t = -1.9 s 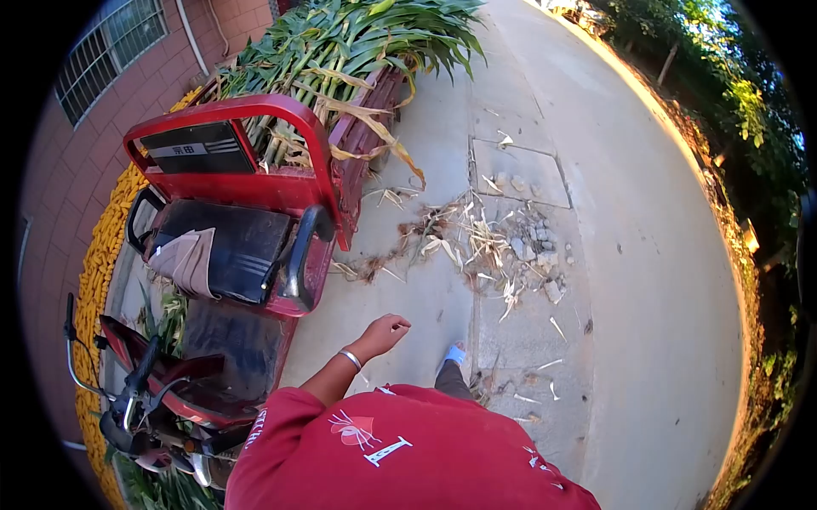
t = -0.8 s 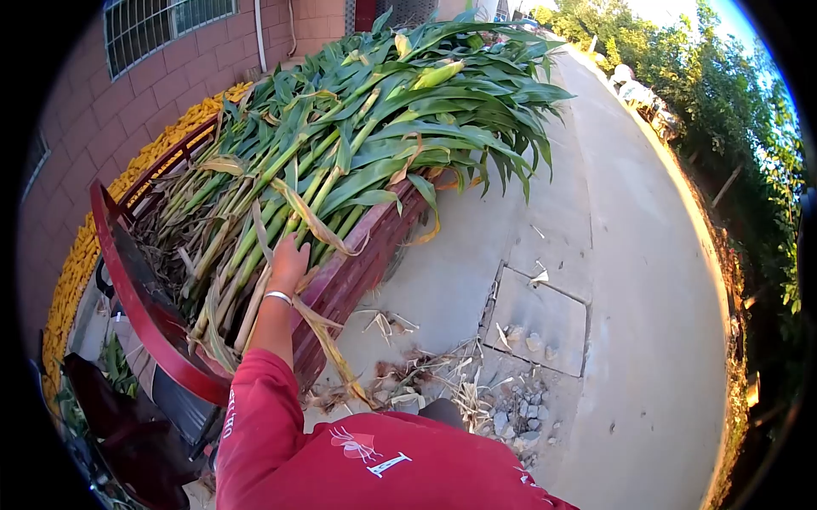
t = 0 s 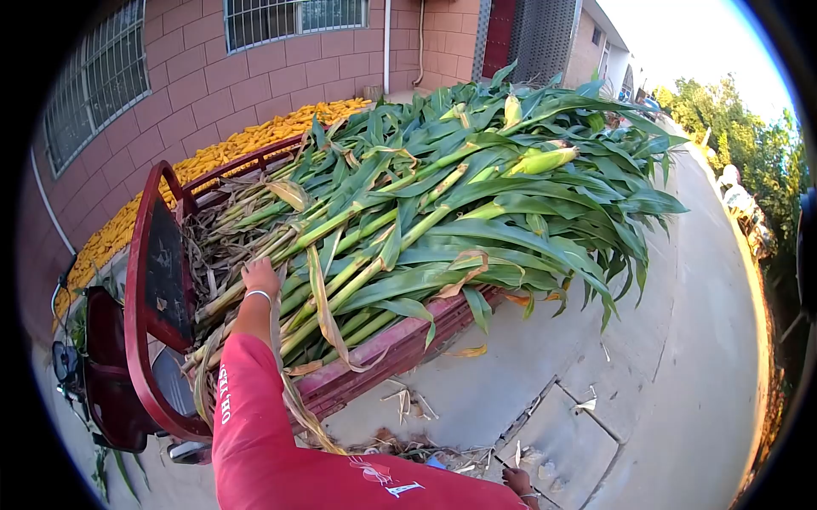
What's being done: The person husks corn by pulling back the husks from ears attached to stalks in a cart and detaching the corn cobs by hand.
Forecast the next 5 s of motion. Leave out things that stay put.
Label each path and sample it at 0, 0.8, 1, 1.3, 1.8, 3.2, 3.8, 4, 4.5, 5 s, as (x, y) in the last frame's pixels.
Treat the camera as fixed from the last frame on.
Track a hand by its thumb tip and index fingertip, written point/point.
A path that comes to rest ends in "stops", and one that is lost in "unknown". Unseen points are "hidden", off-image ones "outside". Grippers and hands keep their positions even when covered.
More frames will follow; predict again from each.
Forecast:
leafy green corn stalk: (389, 191) (470, 261) (460, 294) (443, 322) (472, 305) (529, 234) (533, 221) (536, 224) (543, 205) (538, 251)
ear of corn: (512, 111) (531, 150) (538, 186) (507, 218) (490, 223) (511, 211) (507, 212) (506, 217) (507, 206) (520, 214)
left hand: (272, 270)/(269, 261) (321, 483)/(309, 475) outside/(312, 507) (358, 485)/(353, 475) (488, 262)/(479, 250) (539, 173)/(525, 162) (517, 165)/(508, 159) (504, 184)/(498, 183) (485, 154)/(487, 158) (477, 258)/(472, 259)
right hand: (507, 468)/(506, 469) (483, 283)/(473, 282) (461, 307)/(457, 306) (433, 368)/(430, 361) (430, 379)/(427, 377) (529, 203)/(533, 174) (515, 198)/(519, 175) (512, 207)/(514, 181) (501, 181)/(511, 155) (514, 164)/(514, 158)

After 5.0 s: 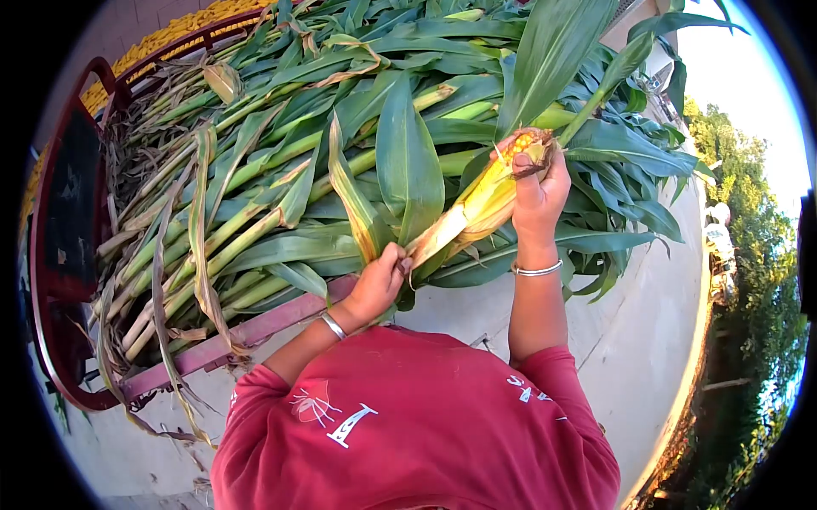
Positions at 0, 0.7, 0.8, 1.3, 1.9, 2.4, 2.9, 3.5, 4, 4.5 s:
leafy green corn stalk: (504, 223) (571, 176) (569, 180) (558, 187) (553, 185) (562, 173) (584, 174) (582, 168) (528, 220) (545, 213)
ear of corn: (498, 189) (513, 194) (510, 193) (492, 189) (503, 175) (506, 182) (527, 196) (509, 185) (501, 187) (501, 184)
left hand: (409, 256)/(401, 255) (528, 187)/(516, 146) (523, 182)/(506, 145) (497, 205)/(490, 187) (467, 263)/(460, 273) (442, 280)/(435, 287) (493, 175)/(486, 172) (553, 181)/(538, 127) (506, 146)/(500, 135) (528, 165)/(520, 148)
right hand: (519, 156)/(524, 136) (549, 156)/(528, 128) (542, 154)/(526, 127) (504, 147)/(496, 120) (502, 134)/(526, 121) (519, 151)/(525, 125) (567, 165)/(540, 143) (559, 148)/(555, 151) (486, 265)/(485, 260) (490, 237)/(517, 213)

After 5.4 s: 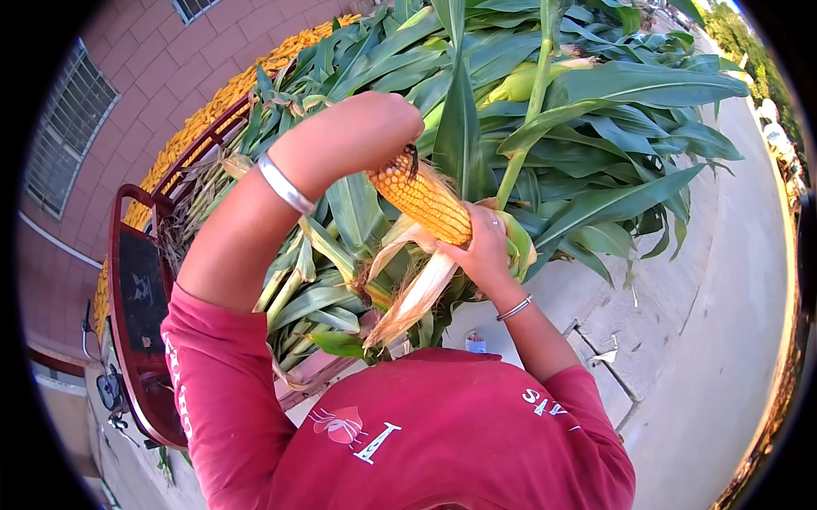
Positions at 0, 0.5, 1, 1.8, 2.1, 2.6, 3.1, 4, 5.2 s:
leafy green corn stalk: (502, 204) (505, 194) (510, 194) (487, 207) (492, 190) (489, 213) (481, 206) (433, 234) (466, 215)
ear of corn: (424, 200) (474, 197) (467, 213) (503, 233) (473, 211) (457, 178) (436, 182) (315, 213) (119, 32)
left hand: (396, 141)/(400, 140) (366, 245)/(376, 222) (438, 246)/(438, 224) (445, 285)/(442, 271) (479, 266)/(463, 187) (459, 108)/(464, 126) (450, 148)/(441, 143) (245, 159)/(280, 144) (307, 103)/(309, 72)
right hand: (445, 245)/(465, 203) (463, 248)/(479, 209) (466, 258)/(478, 214) (447, 259)/(470, 214) (446, 246)/(465, 214) (451, 241)/(471, 221) (446, 235)/(461, 207) (412, 254)/(397, 239) (472, 272)/(485, 234)

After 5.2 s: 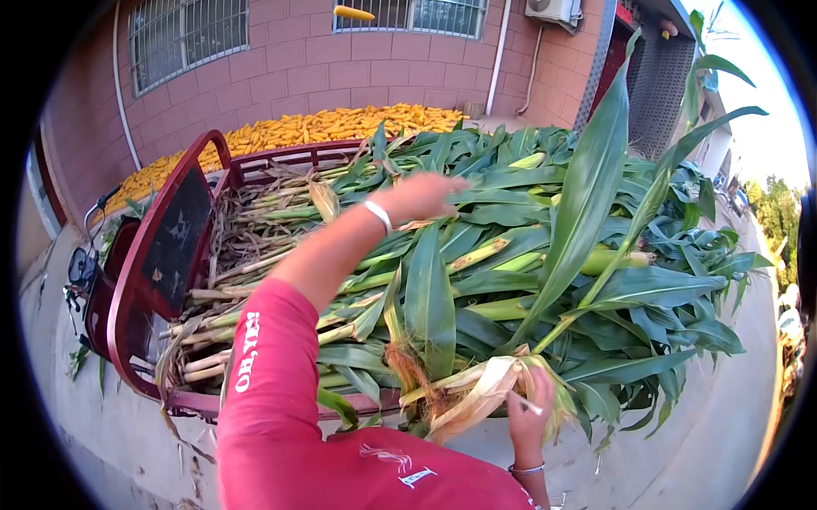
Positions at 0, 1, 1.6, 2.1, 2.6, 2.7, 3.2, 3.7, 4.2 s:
leafy green corn stalk: (536, 351) (563, 423) (552, 453) (518, 464) stops
leafy green corn stalk: (389, 274) (389, 274) (389, 274) (389, 274) (452, 309) (457, 310) (521, 307) (453, 278) (493, 378)
ear of corn: hidden (521, 261) (521, 261) (521, 261) (520, 261) (523, 260) (571, 252) (580, 289) (586, 325)
left hand: (458, 209)/(470, 184) (361, 323)/(362, 312) (394, 306)/(384, 289) (401, 323)/(384, 289) (399, 313)/(405, 306) (399, 315)/(405, 307) (419, 311)/(424, 297) (511, 297)/(512, 290) (347, 470)/(341, 456)
right hand: (512, 392)/(536, 368) (564, 421)/(581, 412) (546, 448)/(551, 448) (556, 401)/(555, 394) (494, 387)/(492, 377) (490, 392)/(489, 381) (557, 329)/(549, 316) (606, 242)/(594, 237) (532, 386)/(524, 372)

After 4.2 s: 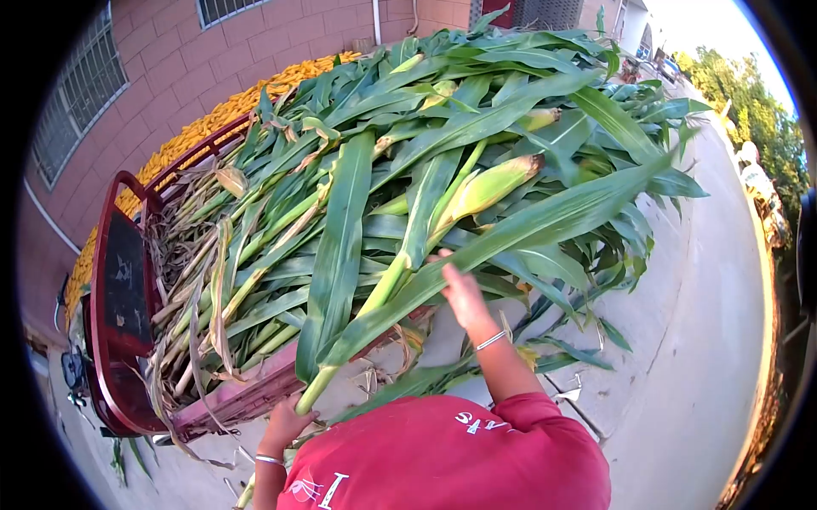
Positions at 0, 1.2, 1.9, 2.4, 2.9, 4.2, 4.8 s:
leafy green corn stalk: (402, 265) (418, 292) (415, 282) (420, 283) (431, 283) (431, 288) (435, 282)
ear of corn: (492, 186) (472, 202) (479, 195) (474, 212) (483, 220) (492, 219) (498, 223)
left hand: (322, 413)/(312, 402) (337, 400)/(338, 396) (373, 375)/(373, 374) (500, 166)/(488, 151) (529, 154)/(536, 167) (485, 175)/(490, 181) (460, 224)/(461, 224)
right hand: (453, 263)/(445, 253) (522, 136)/(506, 134) (544, 156)/(533, 153) (548, 173)/(541, 178) (547, 180)/(541, 186) (548, 181)/(538, 179) (520, 183)/(532, 180)

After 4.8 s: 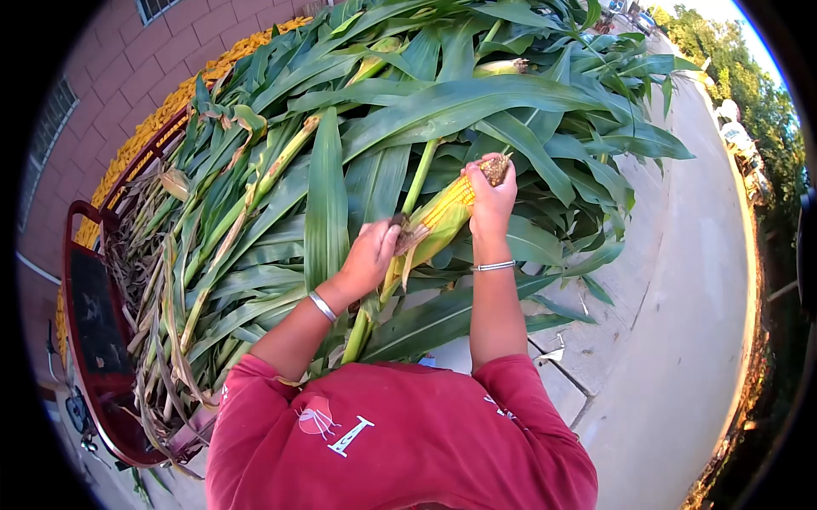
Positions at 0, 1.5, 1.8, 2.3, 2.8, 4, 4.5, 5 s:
leafy green corn stalk: (389, 274) (330, 319) (411, 301) (411, 301) (412, 293) (312, 334) (275, 333) (218, 281)
ear of corn: (453, 207) (363, 277) (431, 293) (431, 293) (436, 298) (413, 376) (361, 364) (307, 347)
left hand: (399, 225)/(403, 222) (355, 296)/(328, 246) (379, 298)/(381, 298) (380, 304)/(385, 296) (391, 324)/(396, 314) (507, 262)/(488, 235) (398, 247)/(406, 223) (373, 206)/(407, 232)
right hand: (474, 164)/(491, 158) (327, 181)/(332, 172) (490, 229)/(486, 222) (456, 285)/(458, 283) (445, 286)/(449, 276) (407, 298)/(449, 241) (377, 292)/(429, 231) (338, 290)/(413, 211)

